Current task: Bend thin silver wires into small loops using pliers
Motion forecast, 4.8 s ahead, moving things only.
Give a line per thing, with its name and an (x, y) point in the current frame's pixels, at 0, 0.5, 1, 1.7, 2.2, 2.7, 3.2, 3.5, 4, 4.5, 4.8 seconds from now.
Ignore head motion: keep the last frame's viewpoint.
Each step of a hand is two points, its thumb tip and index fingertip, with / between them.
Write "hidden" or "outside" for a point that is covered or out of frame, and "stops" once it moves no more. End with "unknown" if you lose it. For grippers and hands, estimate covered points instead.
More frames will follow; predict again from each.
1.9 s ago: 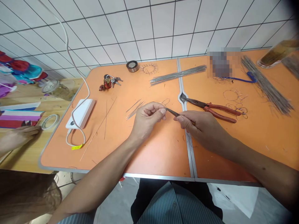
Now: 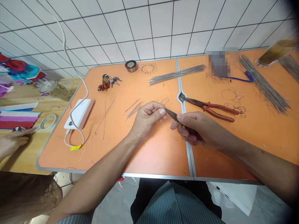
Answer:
yellow-handled needle-nose pliers: (179, 120) (178, 118) (178, 116) (178, 116) (178, 116) (178, 117) (178, 117) (181, 115) (178, 116) (179, 114) (182, 111)
short silver wire piece: hidden (162, 107) (162, 107) (163, 108) (162, 108) (163, 110) (163, 111) (159, 113) (159, 110) (165, 114) (168, 114)
left hand: (167, 109)/(164, 112) (163, 104)/(159, 107) (163, 107)/(162, 108) (164, 110)/(164, 110) (164, 111)/(165, 112) (164, 111)/(165, 114) (164, 111)/(164, 114) (161, 107)/(158, 108) (164, 105)/(159, 108) (166, 108)/(161, 109) (159, 104)/(155, 106)
right hand: (174, 114)/(173, 129) (172, 113)/(172, 125) (173, 115)/(182, 128) (173, 116)/(187, 127) (174, 117)/(183, 126) (175, 117)/(186, 126) (174, 116)/(183, 126) (173, 120)/(177, 123) (169, 125)/(172, 123) (170, 122)/(173, 120) (172, 117)/(175, 116)

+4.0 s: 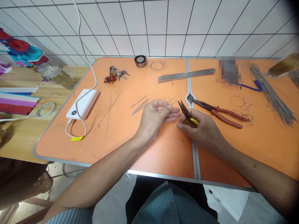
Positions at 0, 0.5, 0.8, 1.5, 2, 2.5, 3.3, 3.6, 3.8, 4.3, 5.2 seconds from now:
yellow-handled needle-nose pliers: (188, 117) (190, 115) (193, 113) (208, 108) (227, 97) (224, 96) (229, 83) (217, 76) (208, 63) (190, 70) (189, 69)
short silver wire piece: (170, 110) (176, 114) (179, 114) (186, 114) hidden hidden hidden (188, 99) (180, 93) (171, 95) (171, 94)
wire ring with pink beads: hidden hidden hidden (165, 109) (165, 109) (167, 102) (174, 111) (174, 115) (167, 111) (164, 111) (165, 117)
left hand: (176, 105)/(170, 107) (179, 108)/(172, 108) (171, 103)/(167, 104) (175, 112)/(175, 111) (181, 116)/(177, 118) (165, 106)/(166, 110) (175, 105)/(172, 113) (173, 104)/(170, 110) (170, 98)/(170, 103) (167, 95)/(167, 101) (171, 99)/(172, 102)
right hand: (178, 125)/(182, 123) (179, 122)/(182, 121) (182, 118)/(185, 117) (186, 116)/(196, 111) (205, 104)/(211, 101) (208, 103)/(213, 100) (205, 93)/(217, 88) (193, 86)/(204, 82) (185, 80)/(194, 76) (175, 87)/(178, 81) (172, 85)/(180, 78)

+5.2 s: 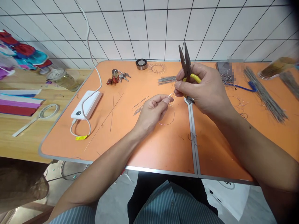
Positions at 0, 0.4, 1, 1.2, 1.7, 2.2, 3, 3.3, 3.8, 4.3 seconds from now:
yellow-handled needle-nose pliers: (188, 72) (186, 75) (184, 78) (183, 79) (178, 84) (177, 85) (183, 98) (177, 111) (174, 111) (185, 108)
short silver wire piece: (172, 94) (173, 97) (173, 98) (173, 100) (170, 103) (171, 104) (154, 91) (148, 87) (152, 91) (148, 87)
wire ring with pink beads: (166, 115) (170, 116) (172, 118) (171, 119) (172, 123) (172, 125) (165, 115) (165, 111) (168, 111) (162, 109)
left hand: (172, 99)/(173, 102) (173, 102)/(172, 104) (175, 104)/(175, 105) (177, 102)/(173, 106) (178, 108)/(172, 108) (178, 107)/(175, 110) (160, 92)/(156, 98) (155, 91)/(153, 95) (158, 92)/(156, 97) (157, 89)/(156, 95)
right hand: (173, 86)/(180, 80) (172, 88)/(178, 82) (172, 91)/(178, 84) (170, 92)/(177, 86) (168, 96)/(174, 90) (167, 99)/(172, 92) (174, 100)/(179, 107) (172, 113)/(174, 117) (167, 112)/(172, 118) (182, 109)/(182, 117)

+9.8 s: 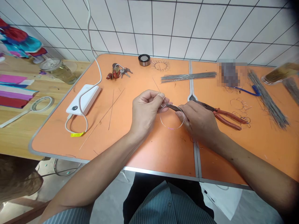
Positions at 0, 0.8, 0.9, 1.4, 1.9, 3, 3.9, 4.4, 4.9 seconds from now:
right hand: (177, 112)/(180, 115) (178, 113)/(180, 118) (178, 113)/(180, 118) (179, 112)/(181, 116) (178, 112)/(179, 114) (178, 113)/(180, 118) (177, 112)/(180, 121) (177, 112)/(178, 122) (177, 111)/(174, 121)

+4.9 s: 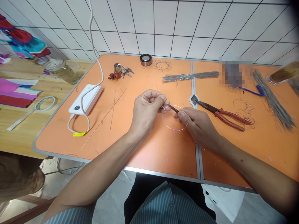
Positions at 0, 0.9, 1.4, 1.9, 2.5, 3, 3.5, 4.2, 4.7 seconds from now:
yellow-handled needle-nose pliers: (180, 113) (181, 113) (182, 114) (194, 104) (194, 107) stops
wire ring with pink beads: (177, 118) (177, 116) (180, 113) (179, 110) stops
left hand: (169, 94)/(164, 99) (168, 94)/(164, 99) (168, 94)/(164, 99) (167, 92)/(162, 98) (168, 91)/(164, 98) (167, 90)/(164, 96) stops
right hand: (178, 112)/(176, 121) (179, 111)/(176, 121) (180, 112)/(178, 123) (187, 103)/(186, 110) (182, 110)/(186, 113) (184, 108)/(186, 114) (184, 108)/(186, 114) (182, 109)/(185, 115) (194, 100)/(186, 111)

